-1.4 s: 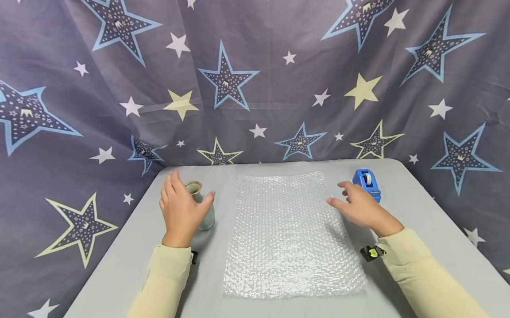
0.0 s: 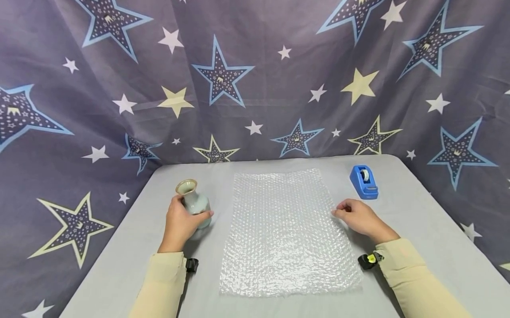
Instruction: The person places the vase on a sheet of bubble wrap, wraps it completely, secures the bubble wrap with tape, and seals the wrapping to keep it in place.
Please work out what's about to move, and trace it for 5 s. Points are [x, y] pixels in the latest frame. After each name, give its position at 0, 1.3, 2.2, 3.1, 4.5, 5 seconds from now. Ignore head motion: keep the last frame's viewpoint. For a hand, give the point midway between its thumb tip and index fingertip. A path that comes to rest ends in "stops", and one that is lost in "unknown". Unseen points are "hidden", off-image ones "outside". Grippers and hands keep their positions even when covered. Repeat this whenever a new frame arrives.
pale green ceramic vase: [195, 205] [196, 177] [233, 176] [257, 190] [291, 223] [298, 235]
left hand: [192, 202] [195, 177] [229, 178] [249, 192] [277, 224] [283, 235]

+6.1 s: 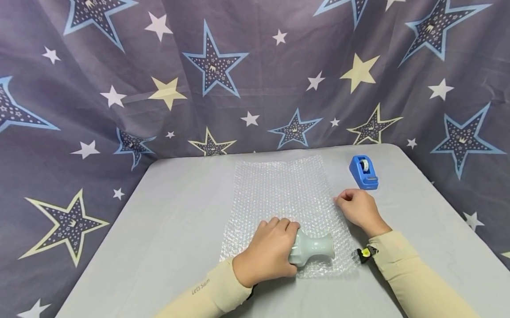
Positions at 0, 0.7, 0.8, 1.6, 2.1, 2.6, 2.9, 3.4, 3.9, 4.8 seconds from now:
left hand: [289, 246] [287, 250] [286, 250] [286, 257] [287, 251] [285, 248] [288, 249] [283, 247] [281, 252] [283, 245]
right hand: [330, 200] [330, 201] [330, 201] [330, 201] [330, 201] [330, 201] [331, 198] [315, 207] [302, 237] [295, 251]

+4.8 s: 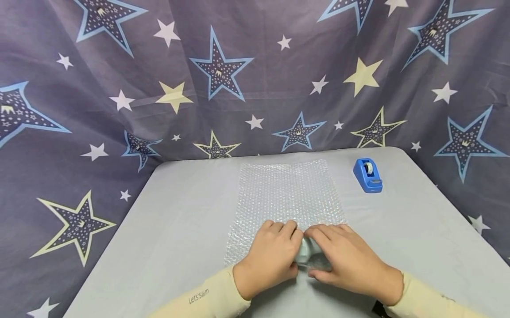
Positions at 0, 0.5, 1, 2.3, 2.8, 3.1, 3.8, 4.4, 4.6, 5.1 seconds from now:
pale green ceramic vase: [306, 248] [303, 246] [300, 243] [301, 240] [298, 237] stops
left hand: [288, 247] [285, 245] [284, 242] [284, 243] [283, 241] [281, 239] [280, 240] [281, 236] stops
right hand: [300, 253] [298, 251] [295, 245] [296, 241] [297, 241] [295, 241] [294, 238] [295, 234] stops

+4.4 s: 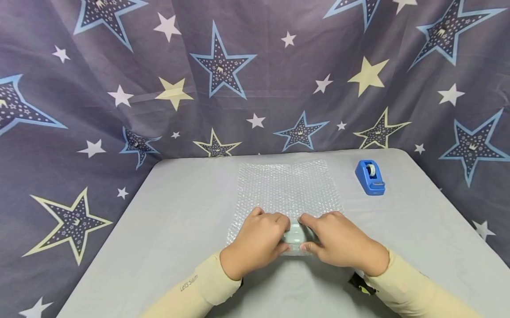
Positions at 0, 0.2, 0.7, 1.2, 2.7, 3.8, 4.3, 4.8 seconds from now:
left hand: [281, 239] [282, 237] [281, 236] [282, 234] [283, 227] [283, 225] [283, 231] [282, 233]
right hand: [295, 237] [296, 236] [296, 236] [296, 235] [293, 225] [292, 221] stops

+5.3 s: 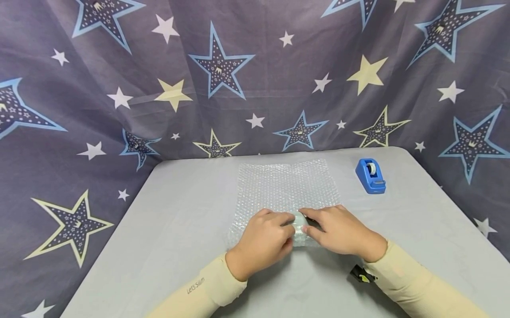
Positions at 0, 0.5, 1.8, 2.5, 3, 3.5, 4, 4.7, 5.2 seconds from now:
left hand: [282, 235] [282, 236] [284, 230] [284, 224] stops

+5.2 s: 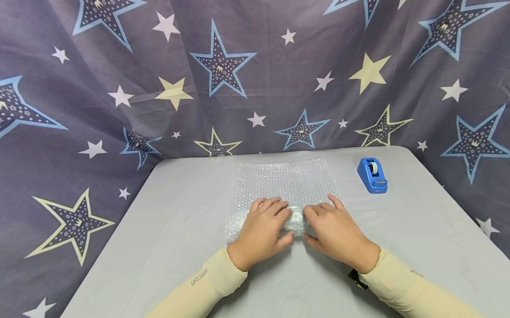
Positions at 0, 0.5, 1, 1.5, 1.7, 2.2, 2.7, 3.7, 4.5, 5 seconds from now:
pale green ceramic vase: [296, 221] [297, 221] [296, 220] [296, 220] [296, 220] [297, 223] [297, 228] [297, 232] [295, 229] [295, 228]
left hand: [285, 220] [282, 221] [280, 219] [279, 217] [279, 217] [279, 220] [277, 227] stops

